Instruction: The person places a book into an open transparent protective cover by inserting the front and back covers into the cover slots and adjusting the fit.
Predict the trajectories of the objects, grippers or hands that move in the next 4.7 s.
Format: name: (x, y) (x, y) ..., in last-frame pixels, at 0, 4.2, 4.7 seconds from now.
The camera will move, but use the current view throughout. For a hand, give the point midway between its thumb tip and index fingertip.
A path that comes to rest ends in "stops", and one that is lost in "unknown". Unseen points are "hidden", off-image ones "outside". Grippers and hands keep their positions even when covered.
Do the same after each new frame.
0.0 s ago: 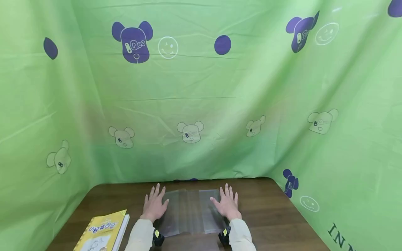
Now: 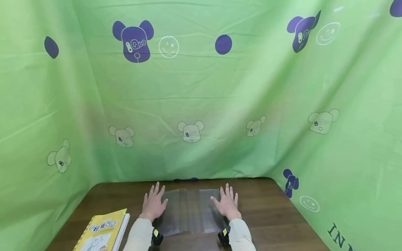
yellow paperback book: (104, 233) (106, 226) (114, 225)
right hand: (220, 194) (123, 237) (131, 234)

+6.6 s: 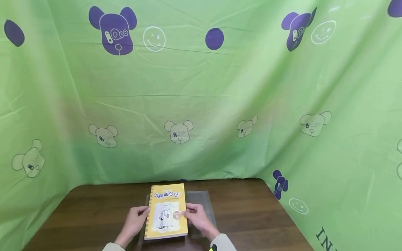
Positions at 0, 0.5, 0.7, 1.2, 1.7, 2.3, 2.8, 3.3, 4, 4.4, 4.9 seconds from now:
yellow paperback book: (166, 211) (179, 209) (184, 208) (192, 207) (196, 209) (196, 212) (195, 211) (196, 212) (196, 212) (194, 211) (191, 211)
left hand: (152, 212) (164, 209) (170, 209) (180, 209) (185, 214) (184, 223) (184, 224) (186, 221) (173, 216) (163, 220) (163, 221)
right hand: (185, 212) (197, 210) (201, 209) (210, 209) (213, 209) (212, 212) (212, 213) (212, 213) (212, 208) (202, 199) (184, 201)

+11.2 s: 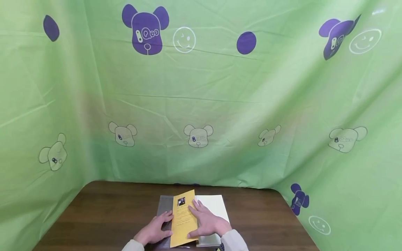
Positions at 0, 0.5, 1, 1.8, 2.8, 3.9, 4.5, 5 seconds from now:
yellow paperback book: (199, 220) (198, 219) (195, 220) (194, 218) (191, 222) (188, 223) stops
right hand: (190, 224) (188, 224) (183, 228) (192, 224) (188, 229) (183, 231) (189, 223) (209, 222)

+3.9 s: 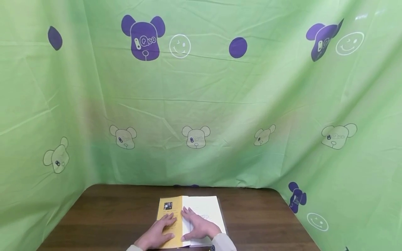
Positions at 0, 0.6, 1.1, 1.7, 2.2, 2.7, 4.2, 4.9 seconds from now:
yellow paperback book: (188, 221) (188, 221) (188, 221) (189, 220) (189, 221) (189, 221) (184, 217) (181, 217)
left hand: (179, 230) (178, 229) (178, 228) (178, 228) (179, 228) (178, 228) (178, 229) (165, 199)
right hand: (185, 228) (190, 221) (209, 219) (216, 217) (222, 223) (222, 221) (197, 205) (192, 206)

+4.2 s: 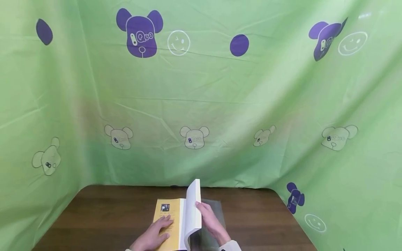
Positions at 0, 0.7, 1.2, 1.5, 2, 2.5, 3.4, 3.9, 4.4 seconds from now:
yellow paperback book: (182, 220) (179, 220) (177, 216) (177, 215) (177, 215) (175, 218) (172, 221) stops
left hand: (175, 231) (163, 201) (163, 199) (163, 197) (163, 198) (160, 199) (155, 202) (167, 200) (177, 199)

